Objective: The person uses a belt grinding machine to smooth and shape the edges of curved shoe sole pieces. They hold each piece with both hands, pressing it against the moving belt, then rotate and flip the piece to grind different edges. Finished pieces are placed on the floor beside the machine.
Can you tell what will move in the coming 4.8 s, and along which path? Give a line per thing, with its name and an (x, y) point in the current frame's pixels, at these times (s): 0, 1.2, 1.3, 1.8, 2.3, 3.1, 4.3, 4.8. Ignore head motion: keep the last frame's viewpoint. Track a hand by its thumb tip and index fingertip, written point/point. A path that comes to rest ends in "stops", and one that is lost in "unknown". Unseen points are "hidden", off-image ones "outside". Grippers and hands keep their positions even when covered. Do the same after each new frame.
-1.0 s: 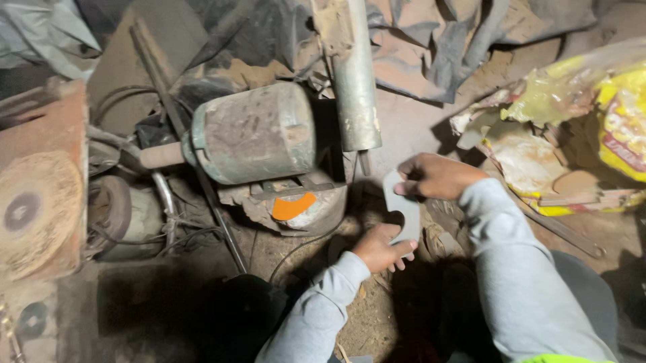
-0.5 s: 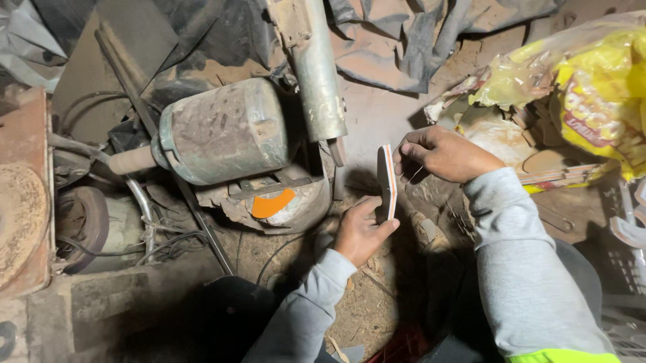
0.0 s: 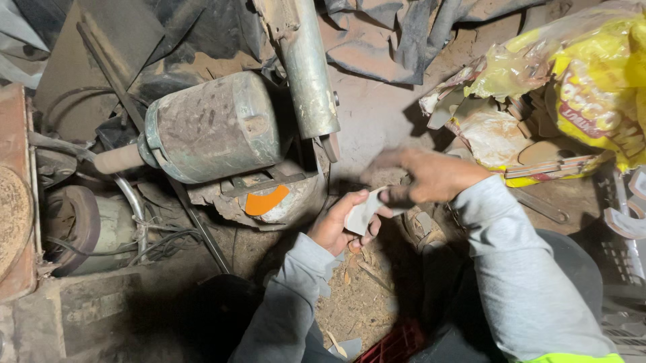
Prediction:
gray curved layered sole piece: (363, 212) (345, 155) (343, 154) (341, 161) (348, 155) (338, 160) stops
left hand: (359, 187)/(386, 210) (354, 186)/(352, 167) (352, 183)/(352, 168) (350, 177)/(353, 172) (353, 191)/(345, 165) (344, 168)/(352, 172) (353, 196)/(348, 174) (348, 178)/(352, 172)
right hand: (387, 194)/(370, 172) (353, 158)/(348, 140) (350, 156)/(346, 137) (344, 148)/(344, 134) (356, 168)/(355, 151) (341, 148)/(344, 128) (352, 177)/(349, 154) (347, 155)/(347, 141)

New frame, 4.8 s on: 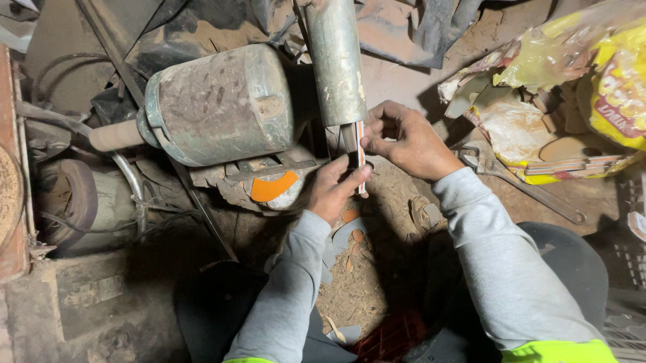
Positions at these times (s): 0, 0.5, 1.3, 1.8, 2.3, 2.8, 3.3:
gray curved layered sole piece: (360, 153) (362, 167) (362, 163) (362, 160) (375, 163) (363, 168) (390, 176)
left hand: (368, 171)/(371, 163) (372, 199)/(374, 185) (375, 196)/(374, 179) (373, 199)/(368, 179) (378, 201)/(370, 175) (378, 211)/(377, 192) (376, 208)/(360, 176)
right hand: (368, 146)/(369, 129) (370, 174)/(370, 160) (367, 165)/(368, 154) (370, 167)/(372, 154) (382, 171)/(382, 159) (371, 181)/(376, 172) (402, 183)/(394, 159)

